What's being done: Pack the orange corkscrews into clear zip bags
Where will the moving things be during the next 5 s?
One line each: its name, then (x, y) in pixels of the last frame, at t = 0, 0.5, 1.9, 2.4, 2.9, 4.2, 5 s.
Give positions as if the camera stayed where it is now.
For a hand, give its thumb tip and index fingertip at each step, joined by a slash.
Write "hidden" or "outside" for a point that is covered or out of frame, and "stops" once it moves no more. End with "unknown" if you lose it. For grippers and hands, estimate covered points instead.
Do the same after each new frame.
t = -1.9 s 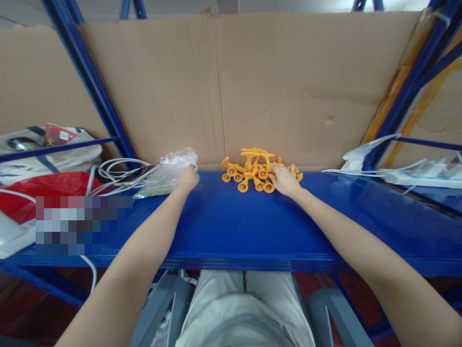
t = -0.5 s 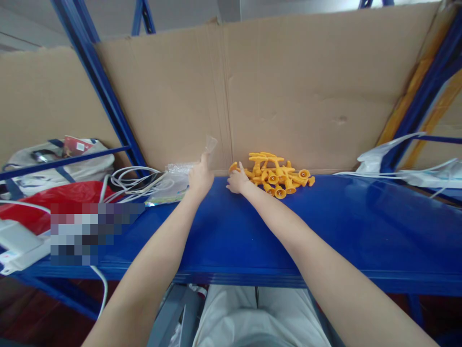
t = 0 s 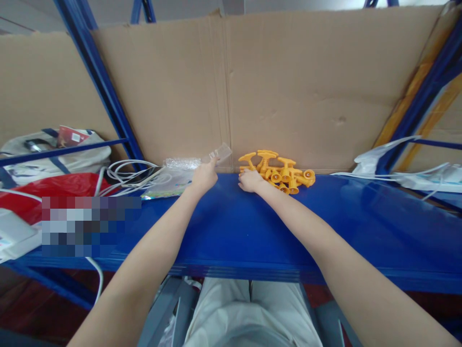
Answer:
clear zip bag: (216, 157) (232, 162) (226, 179) (226, 180) (225, 184) (234, 185) (244, 186)
orange corkscrew: hidden hidden (276, 174) (275, 161) (259, 169) (244, 187) (239, 186)
pile of orange corkscrews: (278, 173) (294, 173) (300, 176) stops
left hand: (210, 171)/(217, 158) (217, 172)/(229, 164) (232, 186)/(243, 179) (240, 186)/(243, 185) (240, 188)/(240, 192) (223, 173)/(221, 166) (227, 183)/(227, 178)
right hand: (239, 183)/(240, 182) (258, 186)/(258, 185) (269, 179)/(270, 178) (283, 162)/(276, 165) (265, 171)/(264, 167) (252, 190)/(250, 188) (250, 188)/(249, 186)

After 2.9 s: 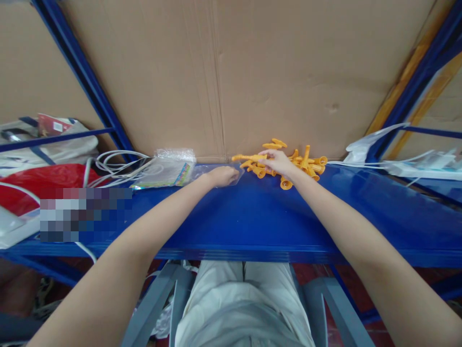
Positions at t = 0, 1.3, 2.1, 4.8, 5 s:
clear zip bag: (217, 173) (226, 175) (236, 175) (217, 173) (223, 180)
orange corkscrew: (251, 158) (237, 177) (232, 175) (202, 178) (206, 181)
left hand: (233, 178)/(233, 182) (215, 163)/(214, 156) (220, 173)/(220, 167) (197, 172)/(197, 171) (205, 174)/(202, 174)
right hand: (257, 160)/(257, 156) (245, 179)/(243, 178) (242, 177)/(242, 175) (262, 174)/(258, 170) (254, 173)/(252, 170)

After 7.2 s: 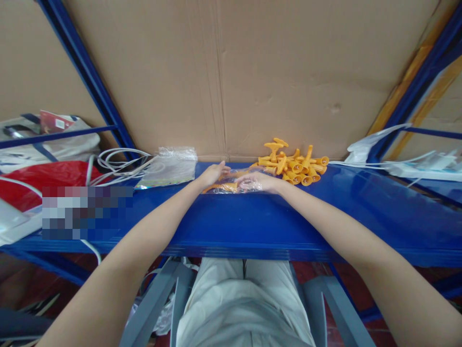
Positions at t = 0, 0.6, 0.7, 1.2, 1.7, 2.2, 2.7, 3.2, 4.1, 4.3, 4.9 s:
orange corkscrew: hidden hidden hidden hidden (261, 167) (263, 170) (264, 159) (265, 170) (252, 173) (251, 172) (250, 169)
right hand: (238, 188)/(235, 187) (236, 188)/(233, 189) (242, 183)/(239, 183) (242, 184)/(234, 182) (268, 165)/(265, 165) (267, 172)/(265, 170) (267, 150)/(272, 142) (259, 161)/(259, 149) (256, 175)/(250, 174) (255, 172)/(252, 171) (251, 171)/(250, 169)

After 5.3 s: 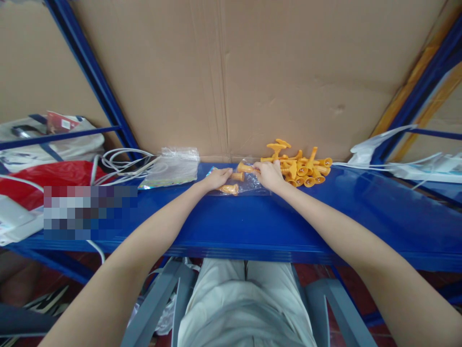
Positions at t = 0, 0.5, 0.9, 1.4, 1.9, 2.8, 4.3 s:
orange corkscrew: (251, 170) (250, 174) (248, 175) (242, 175) (241, 176) (242, 169) (240, 172)
left hand: (232, 169)/(235, 176) (231, 168)/(234, 172) (229, 168)/(232, 174) (224, 169)/(223, 170) (225, 170)/(224, 170) (234, 161)/(236, 158) (249, 160)/(250, 161)
right hand: (254, 170)/(252, 170) (253, 174)/(249, 173) (251, 176)/(247, 174) (251, 178)/(254, 174) (252, 182)/(252, 178) (250, 165)/(250, 166) (241, 170)/(240, 170)

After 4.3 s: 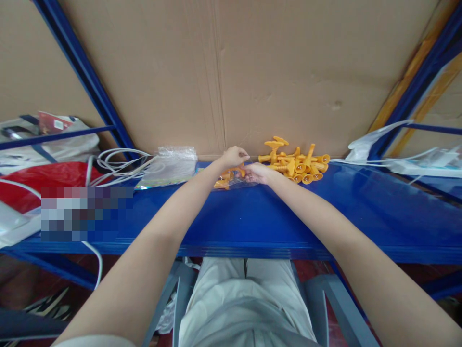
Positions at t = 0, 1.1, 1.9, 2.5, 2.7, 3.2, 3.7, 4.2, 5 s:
orange corkscrew: (238, 171) (238, 170) hidden hidden (235, 168) (230, 170) (227, 170) (229, 171) (231, 170)
left hand: (247, 158)/(248, 159) (241, 168)/(247, 167) (244, 176)/(247, 177) (247, 174)/(250, 173) (237, 158)/(244, 156) (218, 166)/(219, 161) (215, 166)/(220, 165) (219, 172)/(221, 172) (222, 170)/(224, 173)
right hand: (239, 168)/(237, 169) (239, 168)/(240, 167) (241, 170)/(241, 169) (242, 167)/(240, 169) (241, 171)/(240, 167) (235, 174)/(238, 176) (237, 182)/(229, 181) (237, 182)/(227, 178) (243, 176)/(232, 172)

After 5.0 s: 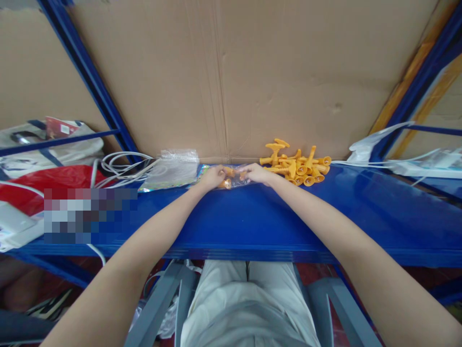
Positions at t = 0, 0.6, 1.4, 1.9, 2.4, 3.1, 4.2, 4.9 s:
orange corkscrew: (276, 171) (276, 169) (253, 176) (244, 174) (237, 178) stops
orange corkscrew: hidden hidden hidden hidden hidden hidden (293, 179) (277, 172)
right hand: (244, 178)/(234, 174) (279, 169)/(280, 170) (261, 178)/(257, 179) (251, 175)/(250, 180) (251, 173)/(245, 170) (256, 178)/(249, 182) (291, 175)/(285, 178) (275, 173)/(269, 172)

